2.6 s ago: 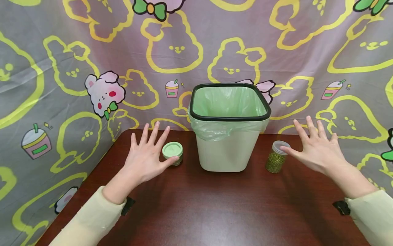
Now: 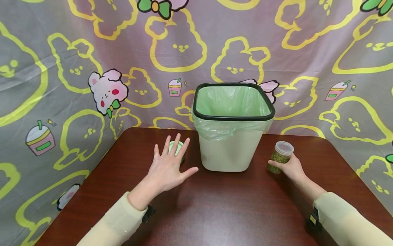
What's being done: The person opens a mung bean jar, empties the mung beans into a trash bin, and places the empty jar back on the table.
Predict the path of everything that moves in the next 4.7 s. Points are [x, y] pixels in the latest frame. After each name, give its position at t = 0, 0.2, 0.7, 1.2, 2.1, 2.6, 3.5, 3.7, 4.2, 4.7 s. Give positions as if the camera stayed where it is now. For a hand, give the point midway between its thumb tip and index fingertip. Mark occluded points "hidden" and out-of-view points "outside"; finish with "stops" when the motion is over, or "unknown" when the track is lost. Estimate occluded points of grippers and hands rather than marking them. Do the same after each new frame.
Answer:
clear plastic jar of mung beans: [279, 159] [279, 159] [280, 157] [290, 148] [279, 149] [269, 152] [265, 155] [266, 157] stops
translucent plastic jar lid: [284, 147] [284, 147] [285, 145] [297, 135] [277, 136] [261, 140] [251, 145] [251, 148] [247, 151] [246, 152]
right hand: [275, 157] [276, 159] [277, 156] [286, 146] [272, 152] [265, 156] [261, 157] [261, 160] stops

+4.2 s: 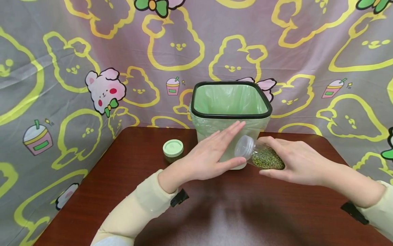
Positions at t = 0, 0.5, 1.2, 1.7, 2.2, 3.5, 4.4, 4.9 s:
left hand: [245, 141] [248, 145] [246, 150] [245, 149] [243, 151] [241, 149] [241, 151] [240, 153]

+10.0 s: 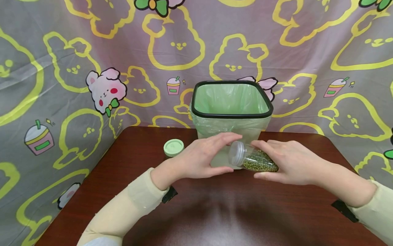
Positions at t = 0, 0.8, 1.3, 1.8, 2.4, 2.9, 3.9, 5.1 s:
translucent plastic jar lid: [236, 154] [236, 153] [237, 153] [235, 154] [236, 154] [236, 154] [206, 160] [150, 174]
left hand: [237, 155] [237, 154] [238, 154] [236, 155] [236, 155] [236, 155] [206, 161] [149, 176]

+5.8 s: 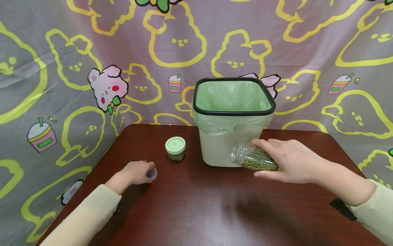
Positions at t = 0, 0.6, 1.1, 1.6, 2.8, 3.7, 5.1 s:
clear plastic jar of mung beans: [256, 157] [256, 156] [255, 155] [254, 155] [258, 149] [274, 116] [248, 72]
left hand: [152, 176] [157, 154] [180, 118] [209, 97] [215, 100] [215, 100] unknown

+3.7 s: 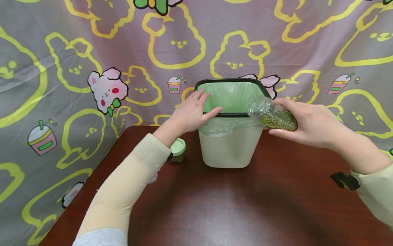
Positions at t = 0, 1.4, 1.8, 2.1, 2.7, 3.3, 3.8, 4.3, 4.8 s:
clear plastic jar of mung beans: [273, 116] [246, 73] [242, 67] [238, 62] [245, 70] [247, 72] [247, 68] [246, 71] [248, 68]
right hand: [273, 119] [247, 75] [243, 68] [241, 63] [249, 70] [252, 73] [252, 68] stops

